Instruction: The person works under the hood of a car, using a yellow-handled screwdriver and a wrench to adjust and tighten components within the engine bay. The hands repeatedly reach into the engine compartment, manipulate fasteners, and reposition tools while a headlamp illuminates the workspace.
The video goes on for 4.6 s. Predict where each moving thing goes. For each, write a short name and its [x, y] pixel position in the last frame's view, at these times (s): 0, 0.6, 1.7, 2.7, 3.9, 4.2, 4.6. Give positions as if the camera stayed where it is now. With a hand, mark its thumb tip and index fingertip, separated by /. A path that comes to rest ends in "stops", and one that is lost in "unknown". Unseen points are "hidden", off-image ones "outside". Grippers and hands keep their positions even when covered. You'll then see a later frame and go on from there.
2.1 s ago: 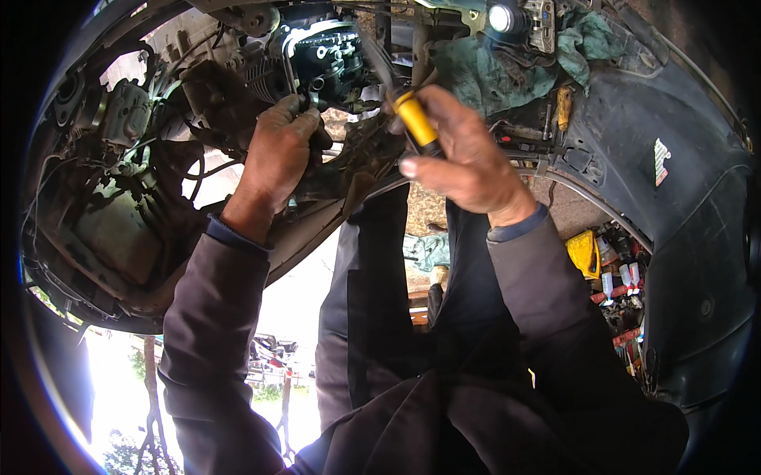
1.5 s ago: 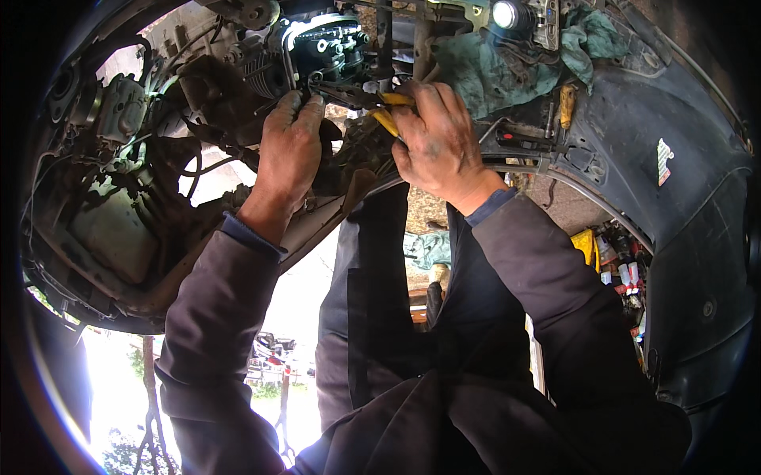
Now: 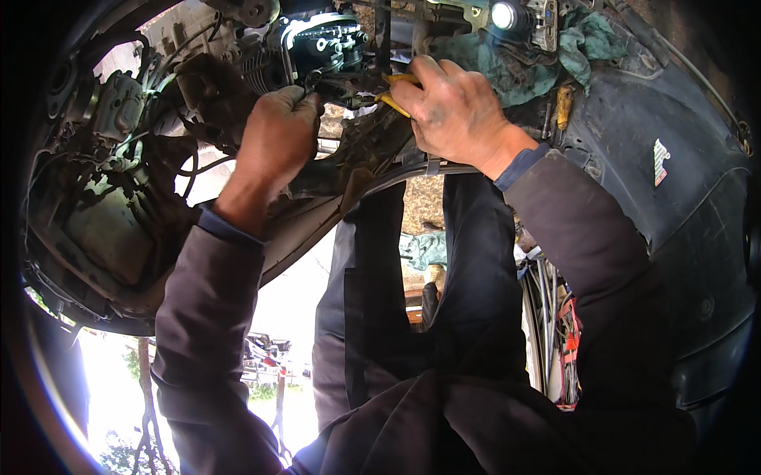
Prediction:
yellow-handled needle-nose pliers: [383, 89] [284, 177] [300, 178] [388, 120] [378, 95] [377, 93] [378, 87]
metal ring wrench: [300, 119] [236, 181] [251, 175] [296, 135] [301, 124] stops
left hand: [315, 98]/[317, 109] [252, 138]/[260, 144] [268, 153]/[287, 149] [318, 95]/[327, 124] [314, 94]/[316, 102] [314, 94]/[322, 109] [320, 93]/[333, 109]
right hand: [413, 103]/[404, 94] [324, 103]/[327, 72] [327, 89]/[323, 79] [391, 150]/[404, 117] [412, 129]/[404, 100] [407, 120]/[401, 102] [411, 106]/[402, 97]

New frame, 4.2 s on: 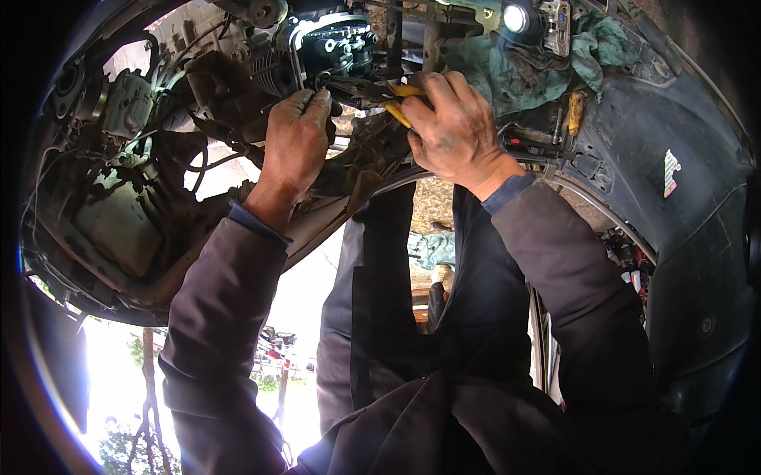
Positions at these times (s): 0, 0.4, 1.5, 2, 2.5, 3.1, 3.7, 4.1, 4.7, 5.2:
yellow-handled needle-nose pliers: [386, 95] [387, 89] [391, 72] [395, 71] [309, 176] [308, 191] [318, 186] [383, 148] [391, 98] [386, 95]
metal ring wrench: [310, 123] [312, 119] [316, 113] [288, 147] [254, 195] [257, 198] [268, 195] [322, 166] [305, 132] [299, 126]
left hand: [324, 94]/[332, 109] [329, 93]/[342, 109] [327, 91]/[340, 111] [314, 90]/[298, 111] [273, 138]/[283, 158] [270, 162]/[284, 166] [281, 153]/[293, 163] [341, 101]/[352, 123] [332, 95]/[340, 116] [325, 96]/[335, 111]
right hand: [416, 122]/[410, 104] [420, 108]/[411, 99] [433, 79]/[410, 74] [431, 77]/[412, 72] [340, 130]/[351, 98] [330, 93]/[329, 79] [329, 91]/[334, 77] [397, 175]/[394, 119] [417, 130]/[416, 109] [417, 121]/[411, 104]

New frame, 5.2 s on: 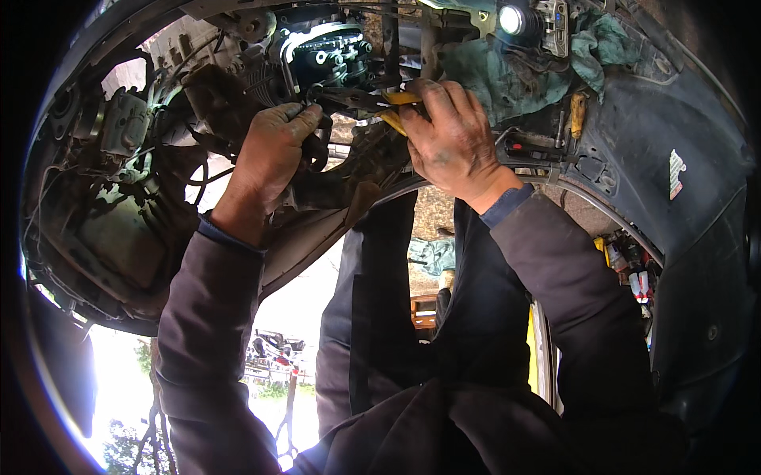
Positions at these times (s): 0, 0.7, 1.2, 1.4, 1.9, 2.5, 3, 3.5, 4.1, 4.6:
yellow-handled needle-nose pliers: [382, 104] [381, 113] [377, 116] [373, 121] [381, 115] [384, 85] [381, 75] [382, 77] [372, 153] [290, 251]
metal ring wrench: [295, 139] [296, 140] [298, 141] [299, 139] [299, 140] [301, 131] [308, 114] [311, 107] [286, 181] [260, 249]
left hand: [320, 108]/[331, 123] [324, 103]/[330, 124] [322, 109]/[334, 124] [321, 107]/[331, 123] [322, 105]/[331, 122] [324, 106]/[328, 132] [324, 105]/[326, 130] [318, 133]/[313, 125] [320, 125]/[317, 142] [281, 222]/[281, 234]
right hand: [414, 130]/[408, 113] [410, 141]/[408, 125] [400, 152]/[400, 129] [393, 159]/[394, 136] [406, 145]/[407, 127] [423, 93]/[414, 88] [426, 72]/[416, 70] [423, 75]/[413, 73] [399, 182]/[406, 158] [330, 103]/[326, 87]

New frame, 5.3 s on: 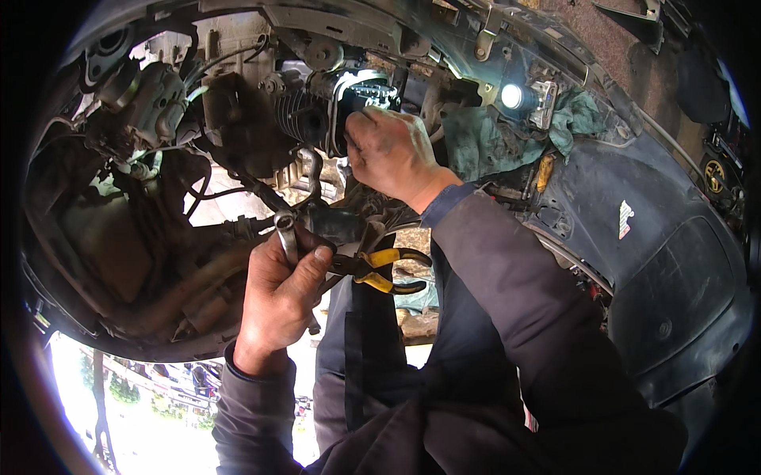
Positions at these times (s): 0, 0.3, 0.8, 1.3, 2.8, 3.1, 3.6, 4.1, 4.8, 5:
yellow-handled needle-nose pliers: [360, 267] [361, 261] [417, 224] [443, 229] [488, 181] [510, 162] stops
metal ring wrench: [297, 271] [297, 269] [329, 230] [319, 174] [330, 204] [303, 228] [310, 227] [320, 229] stops
left hand: [325, 247]/[322, 261] [323, 242]/[320, 260] [342, 174]/[348, 191] [335, 149]/[328, 163] [337, 164]/[341, 179] [298, 187]/[313, 198] [309, 183]/[320, 196] [316, 186]/[324, 202] [323, 189]/[325, 206] [323, 189]/[329, 204]
right hand: [353, 143]/[358, 136] [352, 142]/[359, 132] [411, 252]/[409, 218] [434, 251]/[432, 230] [479, 193]/[491, 171] [396, 168]/[405, 137] [348, 146]/[348, 135] stops

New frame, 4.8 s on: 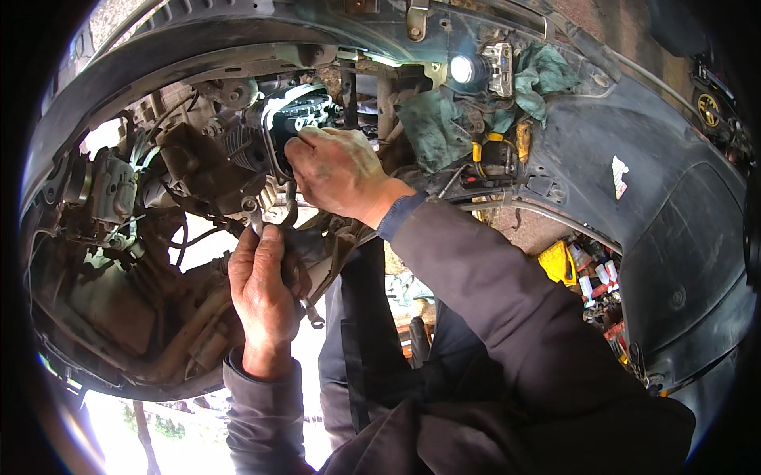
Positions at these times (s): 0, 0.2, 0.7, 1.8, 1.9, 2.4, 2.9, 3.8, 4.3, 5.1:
metal ring wrench: [281, 261] [282, 261] [285, 261] [288, 209] [288, 210] [277, 204] [275, 209] [249, 254] [256, 253] [263, 250]
left hand: [270, 222]/[278, 238] [271, 223]/[280, 235] [277, 225]/[288, 229] [292, 178]/[309, 193] [292, 177]/[308, 194] [292, 178]/[282, 182] [292, 181]/[291, 186] [226, 215]/[236, 223] [239, 215]/[249, 228] [250, 215]/[259, 215]
right hand: [302, 166]/[297, 157] [299, 167]/[297, 154] [300, 166]/[299, 157] [336, 192]/[345, 189] [337, 193]/[345, 190] [358, 192]/[362, 187] [338, 189]/[347, 179] [275, 167]/[279, 164] [281, 167]/[281, 163] [340, 112]/[341, 113]

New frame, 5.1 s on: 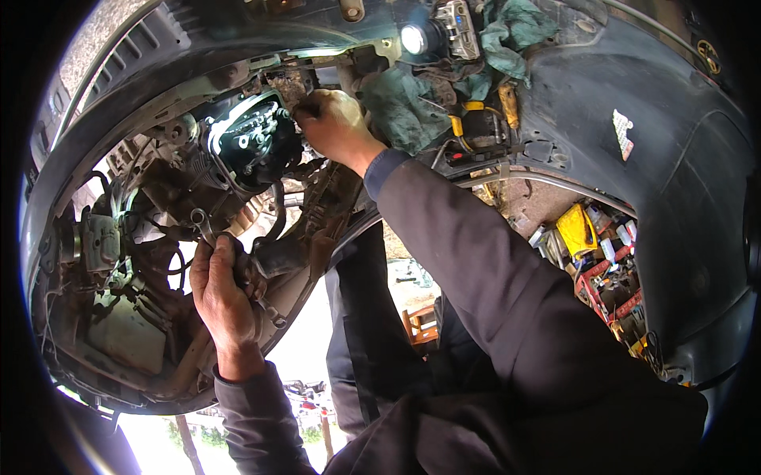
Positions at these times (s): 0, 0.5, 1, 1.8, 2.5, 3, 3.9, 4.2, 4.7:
yellow-handled needle-nose pliers: [459, 112] [459, 112] [459, 112] [467, 116] [460, 151] [370, 174] [311, 202] [308, 199] [305, 194]
metal ring wrench: [237, 268] [240, 268] [252, 240] [240, 208] [244, 221] [254, 214] [239, 188] [246, 208] [247, 208]
left hand: [219, 238]/[229, 236] [227, 238]/[239, 238] [249, 200]/[267, 216] [245, 187]/[241, 207] [247, 188]/[254, 210] [255, 191]/[269, 201] [247, 187]/[243, 208] [254, 186]/[260, 200] [256, 186]/[266, 202]
right hand: [301, 113]/[304, 112] [299, 121]/[303, 129] [393, 128]/[404, 114] [464, 126]/[473, 107] [452, 164]/[454, 159] [370, 235]/[359, 191] [328, 235]/[330, 204] [327, 233]/[327, 206] [327, 224]/[326, 204]

